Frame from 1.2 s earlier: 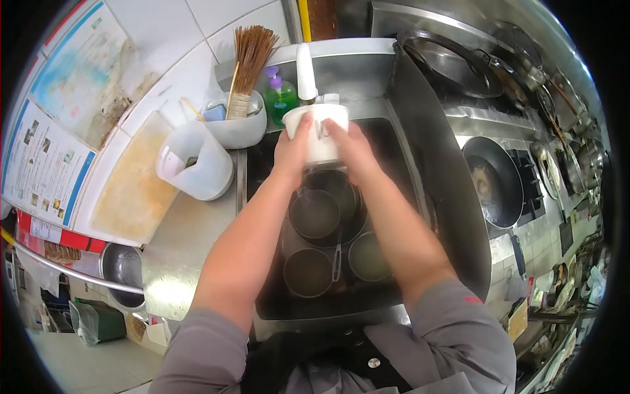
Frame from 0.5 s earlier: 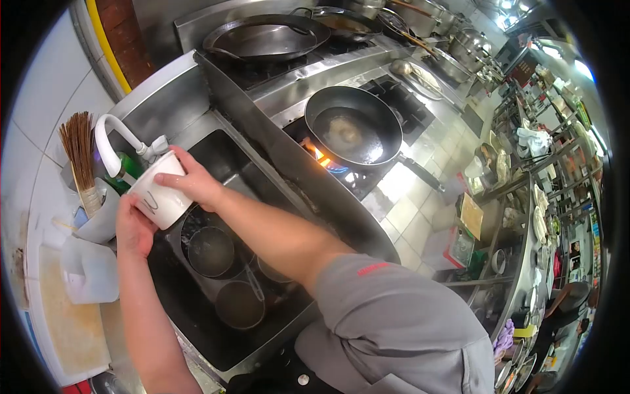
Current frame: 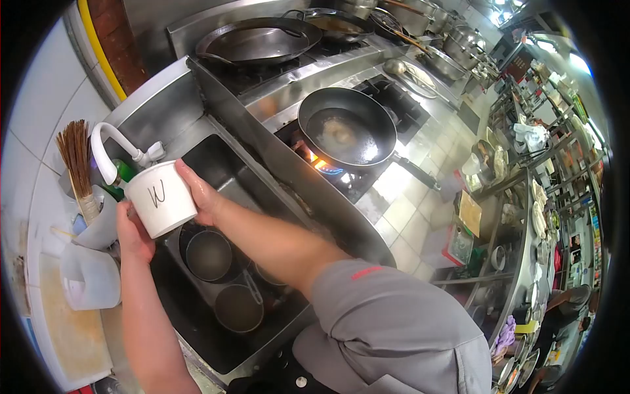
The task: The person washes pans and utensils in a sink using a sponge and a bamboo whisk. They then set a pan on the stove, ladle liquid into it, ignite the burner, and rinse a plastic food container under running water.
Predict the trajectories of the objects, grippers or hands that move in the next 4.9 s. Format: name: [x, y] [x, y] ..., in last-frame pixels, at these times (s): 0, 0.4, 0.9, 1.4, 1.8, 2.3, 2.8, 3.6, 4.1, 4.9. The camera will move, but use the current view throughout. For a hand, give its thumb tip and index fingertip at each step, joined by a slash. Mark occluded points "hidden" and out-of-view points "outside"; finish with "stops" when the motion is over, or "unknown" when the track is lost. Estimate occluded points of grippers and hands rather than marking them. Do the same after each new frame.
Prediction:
white food container: [160, 198] [157, 195] [158, 188] [147, 203] [151, 207] [149, 200] [146, 196] [150, 188] [165, 222] [157, 369]
clear plastic lid: hidden hidden hidden hidden hidden hidden hidden hidden [155, 206] [154, 367]
left hand: [129, 201]/[145, 195] [125, 193]/[134, 187] [125, 196]/[134, 187] [119, 204]/[141, 192] [133, 197]/[146, 199] [128, 195]/[143, 191] [126, 189]/[138, 196] [147, 200]/[129, 197] [133, 214]/[140, 205] [120, 357]/[128, 361]
right hand: [179, 160]/[156, 171] [180, 154]/[151, 171] [189, 148]/[152, 160] [148, 176]/[156, 172] [138, 191]/[156, 170] [145, 187]/[162, 163] [140, 197]/[160, 166] [158, 164]/[156, 177] [164, 195]/[162, 183] [142, 361]/[138, 343]

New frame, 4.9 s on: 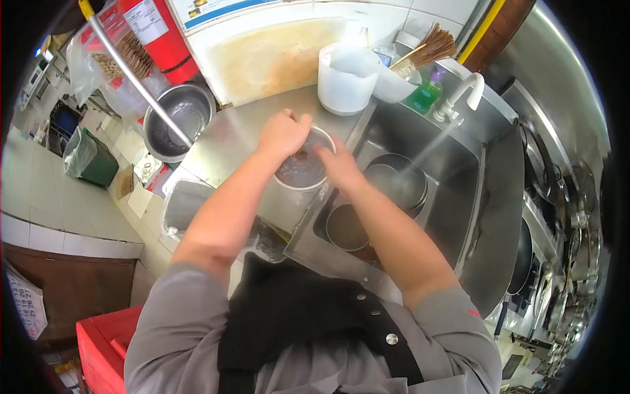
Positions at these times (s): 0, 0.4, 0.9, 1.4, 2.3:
clear plastic lid: [303, 159] [307, 154] [303, 153] [208, 163] hidden
left hand: [303, 117]/[292, 126] [311, 108]/[296, 119] [314, 101]/[300, 114] [185, 119]/[183, 146] [250, 130]/[249, 121]
right hand: [318, 146]/[323, 139] [326, 140]/[323, 141] [335, 137]/[328, 140] [330, 140]/[333, 138] [318, 129]/[330, 132]

